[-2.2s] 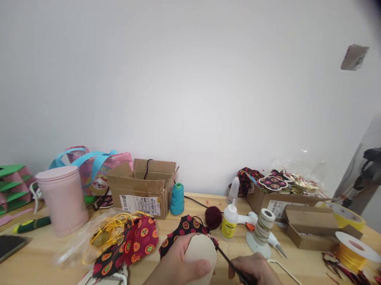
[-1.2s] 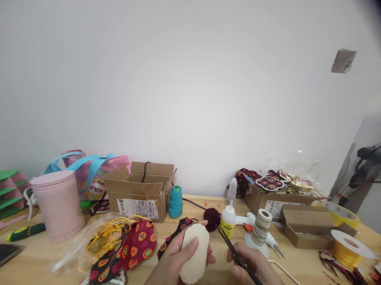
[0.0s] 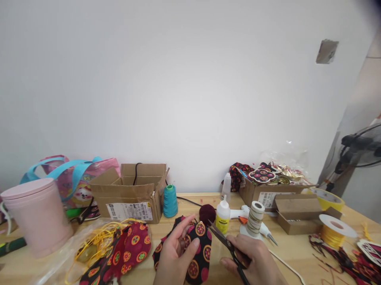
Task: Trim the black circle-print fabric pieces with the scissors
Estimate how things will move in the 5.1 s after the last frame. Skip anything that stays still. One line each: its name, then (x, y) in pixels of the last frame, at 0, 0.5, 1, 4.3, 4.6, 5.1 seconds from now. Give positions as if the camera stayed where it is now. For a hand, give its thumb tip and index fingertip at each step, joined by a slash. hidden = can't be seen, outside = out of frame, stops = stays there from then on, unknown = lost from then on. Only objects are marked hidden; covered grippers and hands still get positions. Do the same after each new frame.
black-handled scissors: (231, 249) (233, 248) (238, 247) (227, 243) (227, 237) (220, 244)
oval black circle-print fabric piece with cream backing: (197, 252) (215, 260) (229, 269) (210, 255) (197, 250) (190, 245)
left hand: (200, 234)/(194, 215) (212, 242)/(211, 232) (207, 238)/(208, 244) (209, 244)/(211, 235) (206, 240)/(205, 237) (197, 230)/(197, 226)
right hand: (222, 259)/(230, 260) (220, 258)/(214, 243) (242, 265)/(233, 245) (217, 247)/(211, 238) (215, 252)/(214, 230) (216, 257)/(215, 235)

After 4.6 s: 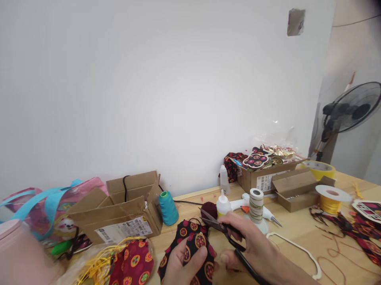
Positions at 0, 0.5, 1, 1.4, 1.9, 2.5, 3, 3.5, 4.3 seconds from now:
black-handled scissors: (229, 235) (225, 243) (225, 242) (226, 243) (226, 242) (229, 238) (222, 245) stops
oval black circle-print fabric piece with cream backing: (200, 258) (192, 255) (191, 257) (191, 258) (191, 257) (190, 254) (191, 255) stops
left hand: (207, 245)/(207, 241) (197, 237)/(197, 231) (197, 237)/(199, 232) (198, 237)/(199, 235) (198, 237)/(200, 234) (193, 234)/(195, 233) (195, 235)/(196, 233) stops
right hand: (219, 256)/(216, 231) (223, 258)/(218, 235) (224, 256)/(221, 238) (227, 258)/(224, 241) (226, 249)/(226, 241) (225, 255)/(223, 239) (219, 263)/(217, 239) (221, 255)/(217, 235) (222, 253)/(220, 239)

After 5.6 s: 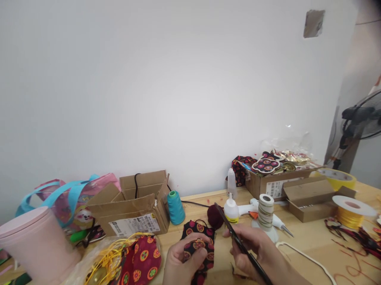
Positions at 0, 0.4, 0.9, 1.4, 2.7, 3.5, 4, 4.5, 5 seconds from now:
black-handled scissors: (239, 241) (229, 249) (229, 248) (230, 247) (232, 248) (241, 245) (236, 250) (230, 253) (241, 245)
oval black circle-print fabric piece with cream backing: (199, 255) (198, 254) (200, 258) (201, 261) (199, 261) (203, 259) (212, 263) (221, 276) (224, 284)
left hand: (208, 245)/(206, 242) (201, 236)/(200, 231) (203, 237)/(202, 231) (206, 239)/(206, 235) (205, 240)/(205, 237) (211, 253)/(209, 248) (215, 245)/(217, 242) (237, 266)/(238, 260) (236, 273)/(233, 275)
right hand: (233, 258)/(224, 237) (226, 263)/(221, 238) (227, 257)/(224, 237) (232, 254)/(228, 241) (233, 252)/(231, 243) (226, 251)/(226, 241) (220, 258)/(220, 241) (232, 260)/(216, 249) (237, 247)/(226, 243)

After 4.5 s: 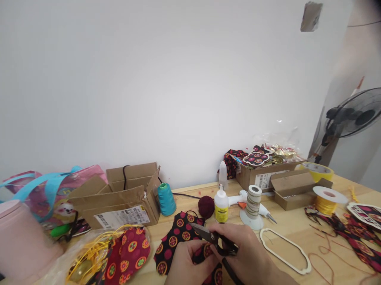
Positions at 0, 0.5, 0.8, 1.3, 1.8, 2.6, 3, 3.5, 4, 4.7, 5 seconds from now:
black-handled scissors: (218, 241) (229, 233) (229, 236) (231, 235) (216, 244) (220, 239) (219, 241) (227, 232) (229, 236) (219, 244) (221, 236)
oval black circle-print fabric piece with cream backing: (208, 263) (211, 269) (210, 267) (205, 264) (210, 270) (212, 270) (209, 270) (211, 269) (207, 267) (197, 256) (201, 253)
left hand: (225, 252)/(226, 247) (223, 259)/(220, 261) (221, 255)/(220, 258) (210, 243)/(213, 241) (221, 254)/(222, 248) (223, 256)/(223, 252) (221, 253)/(220, 249) (216, 253)/(215, 246) (212, 244)/(209, 232) (193, 224)/(198, 222) (196, 228)/(201, 221)
right hand: (219, 248)/(204, 238) (225, 235)/(215, 232) (222, 244)/(214, 237) (218, 253)/(216, 237) (220, 250)/(206, 245) (223, 242)/(210, 236) (216, 248)/(207, 241) (221, 234)/(214, 229) (218, 240)/(213, 228) (202, 264)/(206, 238) (203, 250)/(209, 229)

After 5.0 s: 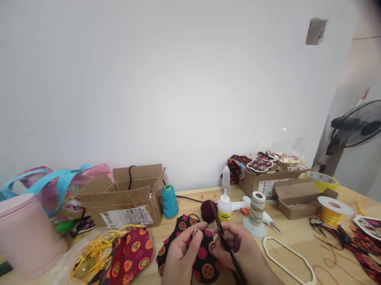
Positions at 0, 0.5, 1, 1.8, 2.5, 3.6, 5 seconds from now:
black-handled scissors: (225, 240) (227, 246) (237, 235) (234, 238) (221, 243) (225, 236) (232, 228)
oval black circle-print fabric piece with cream backing: (204, 256) (208, 263) (216, 254) (199, 256) (198, 260) (198, 257) (201, 258)
left hand: (200, 230)/(205, 224) (194, 228)/(192, 225) (219, 253)/(213, 230) (205, 234)/(204, 230) (204, 236)/(205, 233) (203, 236)/(205, 236) (205, 238)/(207, 238)
right hand: (207, 253)/(212, 233) (216, 264)/(215, 242) (225, 260)/(222, 233) (223, 256)/(216, 223) (219, 263)/(215, 236) (223, 245)/(221, 226) (226, 232)/(225, 215)

